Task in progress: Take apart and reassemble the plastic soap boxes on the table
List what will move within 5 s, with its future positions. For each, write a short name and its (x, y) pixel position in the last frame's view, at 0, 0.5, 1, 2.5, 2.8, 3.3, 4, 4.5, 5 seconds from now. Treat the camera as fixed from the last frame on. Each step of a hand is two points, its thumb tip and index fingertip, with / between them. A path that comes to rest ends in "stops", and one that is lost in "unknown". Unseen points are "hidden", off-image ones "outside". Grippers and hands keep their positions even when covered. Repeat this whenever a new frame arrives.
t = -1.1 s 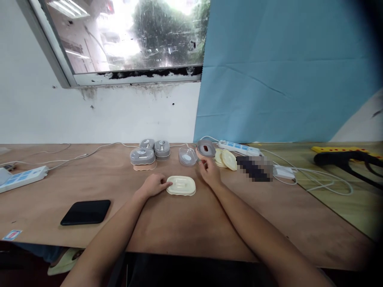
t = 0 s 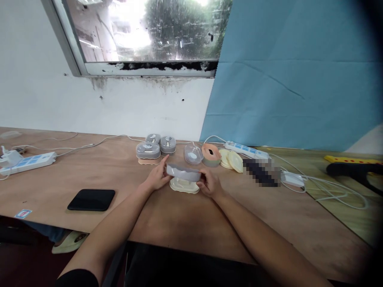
gray slotted soap box tray: (183, 173) (184, 176) (184, 181) (184, 181) (184, 181) (184, 181) (185, 182) (183, 178) (172, 169)
clear soap box lid with sticker: (193, 154) (193, 154) (193, 154) (193, 154) (182, 167) (184, 171) (185, 178) (183, 175) (172, 167)
left hand: (172, 175)/(169, 156) (175, 173)/(174, 164) (175, 173)/(176, 167) (175, 172)/(174, 167) (173, 170)/(165, 153) (174, 173)/(172, 158) (179, 188)/(176, 169) (179, 184)/(177, 165) (170, 176)/(166, 161)
right hand: (196, 181)/(197, 174) (198, 172)/(204, 180) (193, 177)/(203, 183) (197, 162)/(200, 160) (196, 172)/(197, 170) (195, 170)/(202, 178) (192, 175)/(203, 180) (191, 172)/(201, 178) (190, 172)/(198, 179)

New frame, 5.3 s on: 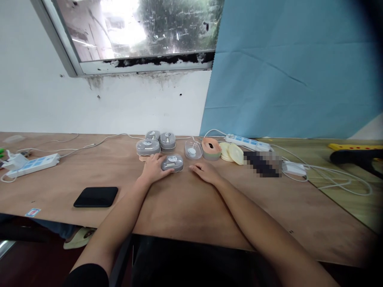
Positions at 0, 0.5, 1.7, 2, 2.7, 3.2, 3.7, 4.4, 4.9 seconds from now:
gray slotted soap box tray: (172, 164) (168, 164) (152, 166) (147, 166) (143, 166) stops
clear soap box lid with sticker: (172, 162) (168, 161) (152, 162) (147, 163) stops
cream soap box base: (236, 154) (236, 154) (236, 154) (236, 154) (236, 154) (235, 152) (237, 153) (186, 176) (195, 180)
left hand: (173, 170)/(169, 157) (177, 171)/(176, 160) (155, 155)/(152, 157) (161, 158)/(160, 159) (170, 166)/(170, 167) (169, 164)/(168, 167) (169, 163)/(167, 167) (181, 176)/(180, 163) (190, 177)/(187, 175)
right hand: (191, 166)/(197, 174) (192, 165)/(195, 172) (192, 166)/(195, 173) (198, 161)/(199, 168) (220, 152)/(220, 150) (234, 156)/(236, 153) (232, 157)/(233, 158) (199, 165)/(198, 169) (213, 152)/(213, 148)

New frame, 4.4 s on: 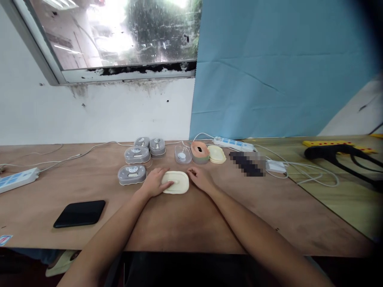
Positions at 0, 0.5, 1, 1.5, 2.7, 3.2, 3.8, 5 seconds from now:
cream soap box base: (176, 182) (185, 185) (184, 187) (184, 187) (184, 187) (184, 187) (184, 187) hidden
pink slotted soap box tray: (200, 149) (200, 149) (176, 169) (181, 166) (182, 173) stops
left hand: (172, 182)/(170, 169) (181, 183)/(178, 180) (172, 177)/(162, 158) (183, 180)/(181, 168) (176, 185)/(171, 171) (174, 192)/(172, 172) (175, 187)/(171, 169) (175, 185)/(172, 167)
right hand: (189, 170)/(188, 173) (202, 156)/(202, 151) (190, 181)/(187, 175) unknown

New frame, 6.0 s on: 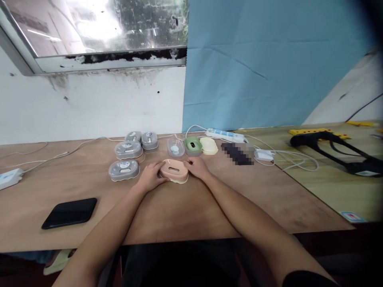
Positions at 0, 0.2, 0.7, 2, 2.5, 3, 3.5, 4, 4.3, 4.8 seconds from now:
clear soap box lid with sticker: (175, 147) (175, 147) (175, 147) (175, 147) (177, 149) (178, 148) (167, 161) (170, 161) (172, 169) (171, 170)
left hand: (168, 180)/(166, 162) (168, 179)/(166, 163) (168, 179)/(166, 164) (170, 178)/(167, 166) (168, 174)/(167, 166) (167, 172)/(165, 163) (161, 166)/(151, 149) (161, 166)/(156, 155) (161, 165)/(160, 166) (162, 167)/(159, 166)
right hand: (184, 162)/(189, 168) (183, 161)/(187, 167) (181, 164)/(185, 168) (201, 150)/(199, 145) (181, 159)/(178, 156) (185, 155)/(188, 153) (178, 166)/(180, 153) (180, 160)/(178, 154) (178, 163)/(180, 167) (179, 164)/(178, 166)

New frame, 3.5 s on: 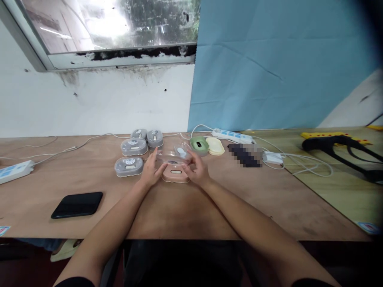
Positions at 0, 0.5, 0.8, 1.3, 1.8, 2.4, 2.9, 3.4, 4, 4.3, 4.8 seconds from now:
pink slotted soap box tray: (176, 172) (176, 172) (176, 172) (176, 172) (176, 171) (177, 170) (175, 165) (172, 171) (163, 159) (162, 158) (156, 158)
clear soap box lid with sticker: (172, 159) (175, 160) (176, 168) (176, 169) (176, 167) (177, 167) (175, 162) (172, 168) (163, 155) (162, 155) (156, 155)
left hand: (166, 164)/(157, 147) (166, 164)/(162, 153) (166, 163)/(165, 164) (167, 165)/(164, 164) (168, 165)/(165, 168) (172, 171)/(168, 164) (163, 167)/(165, 154) (175, 180)/(170, 158) (165, 166)/(165, 157) (163, 165)/(164, 157) (163, 162)/(159, 157)
right hand: (184, 165)/(186, 152) (185, 159)/(184, 153) (183, 163)/(185, 166) (184, 163)/(182, 165) (184, 160)/(184, 164) (185, 158)/(188, 166) (183, 161)/(181, 154) (179, 168)/(176, 161) (207, 149)/(204, 144) (220, 149)/(220, 145) (215, 153)/(213, 151)

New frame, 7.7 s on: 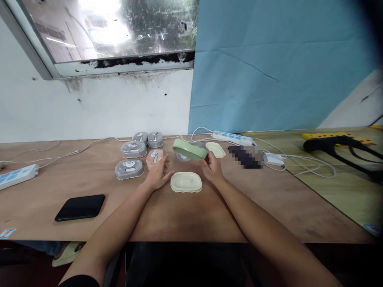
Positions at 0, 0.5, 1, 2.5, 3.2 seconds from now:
green slotted soap box tray: (190, 149) (186, 166) (186, 179) (177, 172) (178, 173)
clear soap box lid with sticker: (183, 157) (183, 157) (183, 157) (183, 153) (173, 157)
left hand: (173, 173)/(168, 154) (177, 178)/(172, 158) (178, 189)/(175, 175) (173, 184)/(170, 163) (166, 167)/(161, 151)
right hand: (199, 159)/(201, 157) (196, 160)/(202, 170) (194, 173)/(202, 180) (185, 161)/(184, 162) (190, 165)/(188, 157)

